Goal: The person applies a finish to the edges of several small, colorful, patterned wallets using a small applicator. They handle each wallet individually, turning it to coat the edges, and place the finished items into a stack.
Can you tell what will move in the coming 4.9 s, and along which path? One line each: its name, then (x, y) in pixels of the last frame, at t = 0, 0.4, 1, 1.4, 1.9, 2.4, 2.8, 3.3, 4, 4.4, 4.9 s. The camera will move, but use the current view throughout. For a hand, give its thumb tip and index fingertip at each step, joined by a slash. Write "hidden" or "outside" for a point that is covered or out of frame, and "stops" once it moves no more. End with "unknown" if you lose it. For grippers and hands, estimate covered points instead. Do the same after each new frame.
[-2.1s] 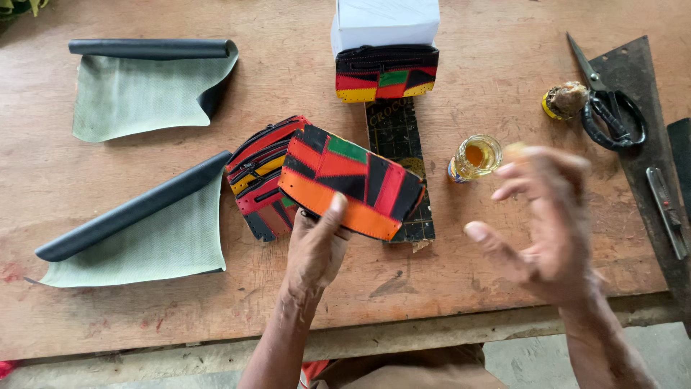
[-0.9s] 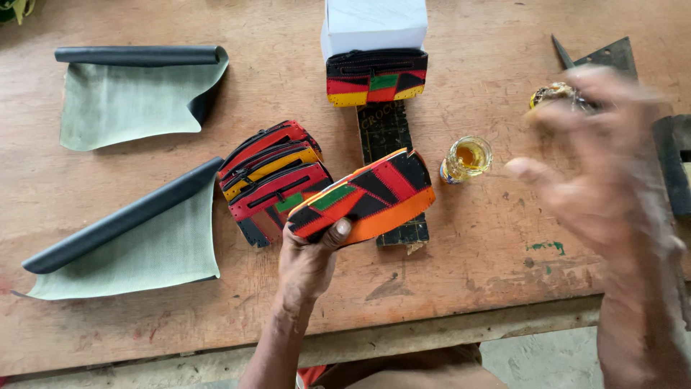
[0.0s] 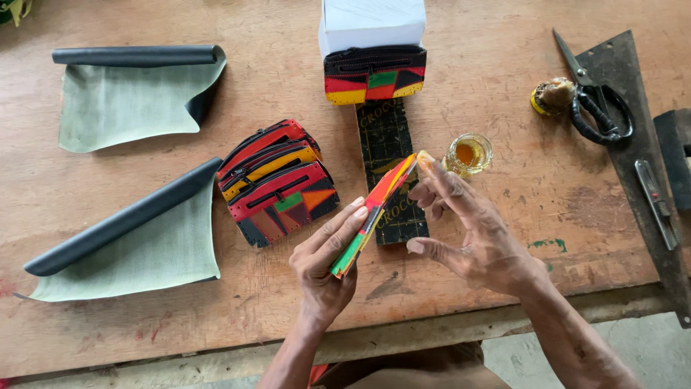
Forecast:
orange patchwork leather wallet: (375, 213) (378, 211) (378, 211) (375, 212) (379, 213) (389, 215) (388, 212) (381, 199) (368, 191) (373, 199) (376, 207)
left hand: (353, 234)/(363, 209) (369, 233)/(367, 210) (370, 233)/(369, 208) (361, 236)/(364, 210) (360, 240)/(368, 208) (377, 243)/(380, 214) (374, 241)/(377, 211) (355, 240)/(367, 199) (350, 227)/(354, 187) (355, 236)/(360, 197) (366, 234)/(366, 205)
right hand: (412, 249)/(428, 155) (417, 228)/(429, 161) (403, 246)/(398, 192) (485, 194)/(483, 159) (494, 213)/(493, 174) (441, 266)/(451, 162) (414, 272)/(416, 187) (397, 266)/(392, 216) (394, 262)/(378, 236) (400, 222)/(385, 181) (409, 228)/(396, 189)

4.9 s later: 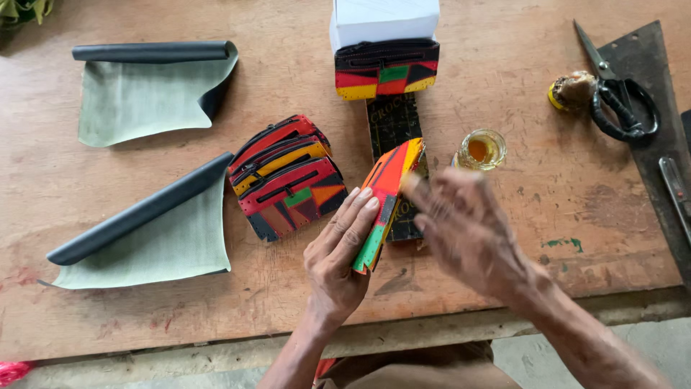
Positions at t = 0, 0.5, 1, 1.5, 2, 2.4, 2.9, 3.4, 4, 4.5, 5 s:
orange patchwork leather wallet: (384, 202) (389, 199) (372, 192) (371, 197) (371, 199) (372, 199) (370, 199) (372, 209) (361, 247) (352, 240) (353, 238)
left hand: (374, 230)/(374, 201) (369, 231)/(375, 197) (366, 223)/(369, 195) (367, 235)/(372, 210) (373, 240)/(372, 213) (374, 240)/(374, 216) (373, 245)/(364, 213) (370, 255)/(366, 226) (326, 294)/(332, 264) (327, 287)/(328, 256) (329, 282)/(330, 254)
right hand: (418, 223)/(405, 185) (404, 240)/(408, 170) (445, 237)/(436, 211) (484, 185)/(484, 158) (434, 247)/(429, 194) (432, 248)/(435, 163) (440, 297)/(422, 260) (453, 266)/(443, 220) (446, 295)/(434, 223) (447, 270)/(430, 246) (450, 255)/(426, 225)

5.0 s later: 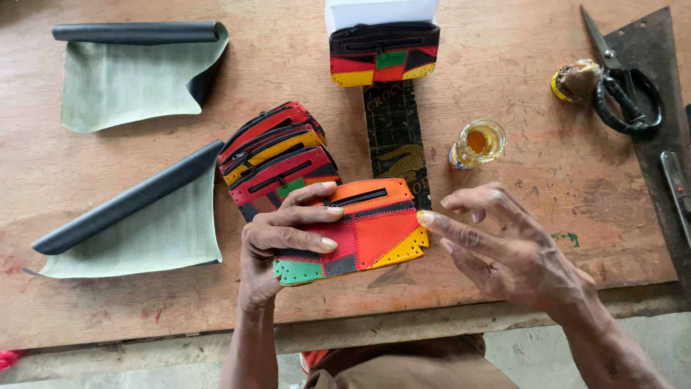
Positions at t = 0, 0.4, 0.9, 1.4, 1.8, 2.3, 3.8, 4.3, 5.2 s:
orange patchwork leather wallet: (351, 230) (347, 227) (351, 196) (359, 193) (372, 197) (370, 192) (363, 191) (336, 219) (354, 233)
left hand: (325, 276)/(326, 246) (325, 269)/(326, 240) (343, 231)/(348, 207) (353, 228)/(351, 198) (368, 238)/(366, 204) (367, 230)/(366, 196) (351, 208)/(344, 185) (332, 208)/(318, 170) (360, 232)/(342, 171)
right hand: (449, 248)/(427, 218) (463, 260)/(435, 247) (484, 182)/(484, 144) (515, 180)/(537, 150) (439, 255)/(442, 164) (431, 294)/(411, 229) (459, 237)/(458, 182) (481, 184)/(482, 147) (422, 264)/(413, 178)

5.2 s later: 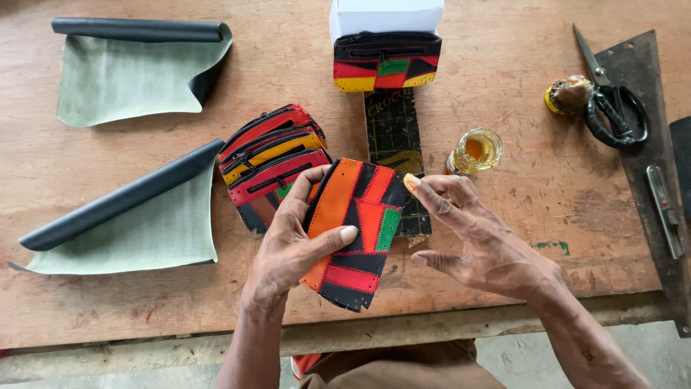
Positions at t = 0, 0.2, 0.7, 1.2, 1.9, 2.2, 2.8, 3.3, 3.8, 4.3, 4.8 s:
orange patchwork leather wallet: (352, 232) (348, 230) (347, 223) (344, 216) (348, 209) (343, 201) (339, 194) (338, 191) (325, 197) (353, 205) (375, 209)
left hand: (358, 232)/(341, 171) (353, 227)/(334, 168) (349, 220)/(329, 161) (346, 213)/(326, 156) (350, 205)/(327, 152) (346, 197)/(318, 145) (343, 190)/(316, 143) (340, 184)/(314, 140) (338, 206)/(311, 176) (357, 215)/(363, 175) (377, 218)/(377, 182)
right hand: (418, 265)/(412, 179) (419, 288)/(398, 244) (414, 299)/(382, 252) (419, 260)/(396, 214) (422, 246)/(391, 227) (416, 277)/(384, 254) (422, 273)/(388, 239) (428, 267)/(389, 236) (476, 197)/(480, 154) (495, 194)/(500, 155) (415, 281)/(432, 181)

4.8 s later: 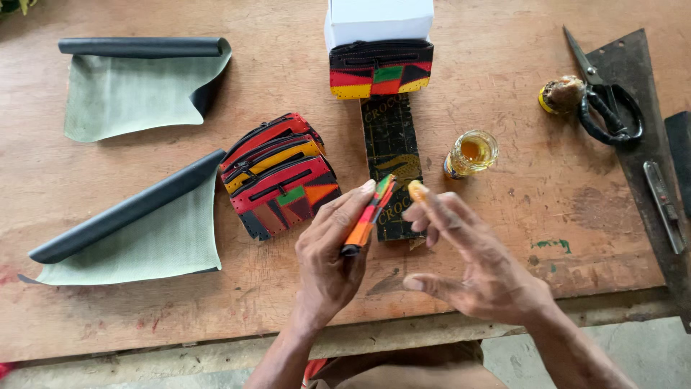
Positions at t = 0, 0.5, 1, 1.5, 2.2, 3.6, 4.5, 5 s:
orange patchwork leather wallet: (367, 214) (362, 209) (358, 207) (352, 203) (372, 190) (341, 192) stops
left hand: (370, 223)/(368, 187) (361, 223)/(371, 187) (358, 218)/(363, 181) (344, 217)/(354, 177) (361, 210)/(371, 162) (365, 213)/(382, 176) (351, 213)/(375, 167) (350, 211)/(376, 166)
right hand: (409, 283)/(421, 185) (407, 241)/(404, 182) (397, 262)/(384, 223) (477, 183)/(471, 164) (394, 263)/(387, 207) (432, 221)/(418, 184) (420, 238)/(399, 211) (409, 252)/(397, 208)

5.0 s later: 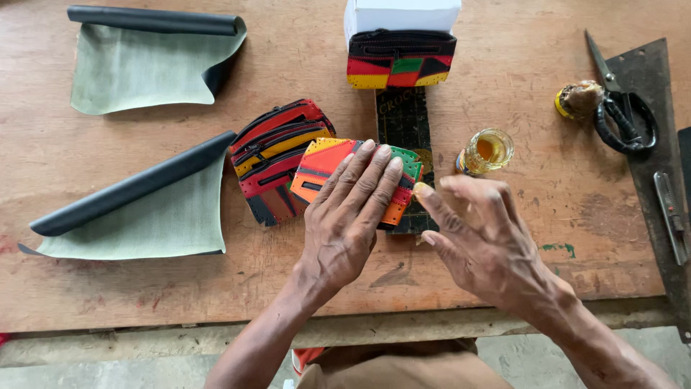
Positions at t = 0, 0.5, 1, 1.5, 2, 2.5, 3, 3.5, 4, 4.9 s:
orange patchwork leather wallet: (356, 182) (381, 192) (359, 250) (351, 252) (351, 255) (350, 254) (347, 247) (342, 239) (347, 233) (418, 102)
left hand: (364, 204)/(395, 159) (376, 203)/(386, 167) (385, 239)/(387, 203) (390, 248)/(391, 212) (395, 250)/(399, 216) (391, 250)/(396, 213) (387, 238)/(391, 203) (378, 224)/(382, 190) (372, 219)/(379, 187) (302, 182)/(290, 152)
right hand: (421, 248)/(414, 202) (494, 196)/(486, 168) (503, 170)/(520, 155) (428, 260)/(409, 221) (440, 247)/(419, 222) (442, 246)/(411, 220) (432, 249)/(405, 239) (438, 266)/(411, 250) (436, 261)/(417, 258) (461, 81)/(472, 21)

